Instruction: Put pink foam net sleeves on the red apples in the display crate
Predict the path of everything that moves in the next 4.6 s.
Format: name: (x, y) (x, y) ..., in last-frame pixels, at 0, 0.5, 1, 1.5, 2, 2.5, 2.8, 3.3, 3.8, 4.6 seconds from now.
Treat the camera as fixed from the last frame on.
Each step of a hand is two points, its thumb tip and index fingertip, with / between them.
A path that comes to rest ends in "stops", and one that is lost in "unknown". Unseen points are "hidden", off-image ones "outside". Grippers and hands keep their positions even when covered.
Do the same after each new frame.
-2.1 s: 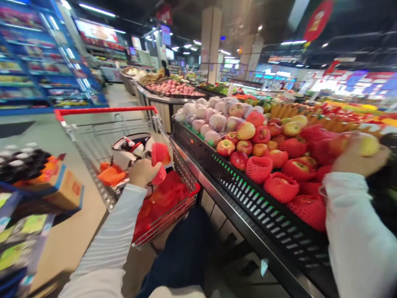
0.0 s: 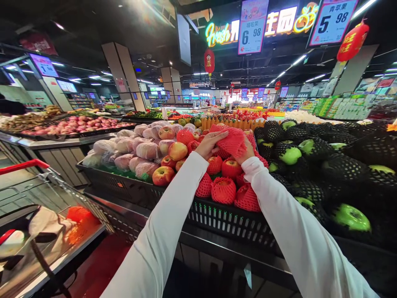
yellow-red apple: hidden (229, 139) (229, 139) (219, 135) (223, 138) (229, 144) (233, 144) (235, 141) (229, 142) (216, 165)
pink foam net sleeve: (231, 141) (227, 138) (227, 139) (220, 137) (223, 138) (227, 143) (230, 142) (232, 141) (227, 142) (214, 171)
left hand: (232, 131)/(227, 140) (226, 131)/(231, 140) (225, 132)/(224, 133) (209, 119)/(220, 126) unknown

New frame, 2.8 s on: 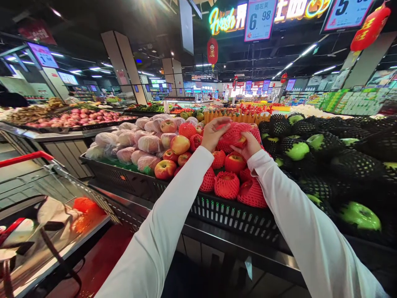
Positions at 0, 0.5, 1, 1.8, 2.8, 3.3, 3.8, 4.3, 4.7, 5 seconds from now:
yellow-red apple: (238, 137) (240, 135) (233, 136) (220, 160) (218, 163) stops
pink foam net sleeve: (234, 136) (236, 135) (231, 136) (217, 165) stops
dark red apple: (180, 175) (180, 175) (180, 175) (180, 175) (180, 175) (180, 175) (180, 175) (180, 175) (179, 173) (160, 243)
left hand: (232, 124)/(228, 119) (229, 127)/(226, 126) (229, 121)/(224, 127) (197, 113)/(208, 125) (189, 182)/(179, 171) (189, 179)/(179, 171) (189, 179)/(182, 169) (186, 179)/(180, 170) (184, 181)/(177, 170) (176, 259)/(166, 229)
right hand: (237, 130)/(242, 131) (246, 123)/(238, 130) (238, 124)/(238, 128) (212, 174)/(213, 158) (223, 138)/(227, 143) (235, 129)/(237, 135) unknown

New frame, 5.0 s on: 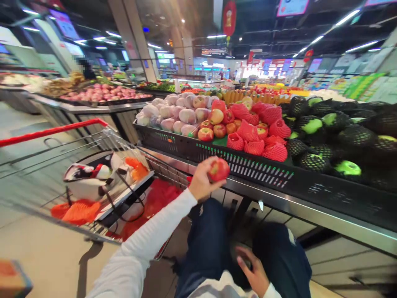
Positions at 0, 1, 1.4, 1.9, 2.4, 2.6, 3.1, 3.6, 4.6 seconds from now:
dark red apple: (218, 171) (242, 243) (242, 241) (241, 238) (241, 236) (232, 236) (227, 242) (230, 240) (226, 221)
pink foam net sleeve: hidden hidden (192, 179) (226, 229) (226, 226) (225, 245) (223, 244) (228, 241) (228, 235)
right hand: (241, 257)/(236, 246) (245, 238)/(237, 240) unknown

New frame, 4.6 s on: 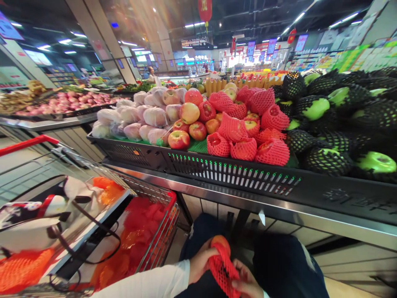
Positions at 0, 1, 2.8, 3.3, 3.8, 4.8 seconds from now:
dark red apple: (220, 248) (226, 272) (216, 207) (198, 123) (202, 124) (209, 127)
pink foam net sleeve: (224, 269) (224, 274) (219, 210) (199, 123) (203, 125) (210, 128)
left hand: (221, 251)/(223, 244) (228, 262)/(229, 262) (224, 229)/(211, 195) (209, 129)/(193, 119) (221, 119)/(201, 118) unknown
right hand: (233, 283)/(233, 273) (222, 296)/(227, 256) (257, 255)/(231, 253) (260, 255)/(233, 252) unknown

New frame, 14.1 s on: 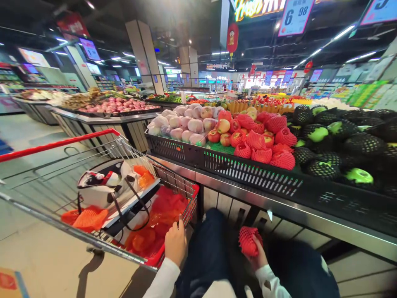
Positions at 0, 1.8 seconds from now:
red apple: (249, 241) (219, 135)
pink foam net sleeve: (249, 241) (220, 133)
left hand: (179, 230)/(179, 218) (227, 144)/(213, 131)

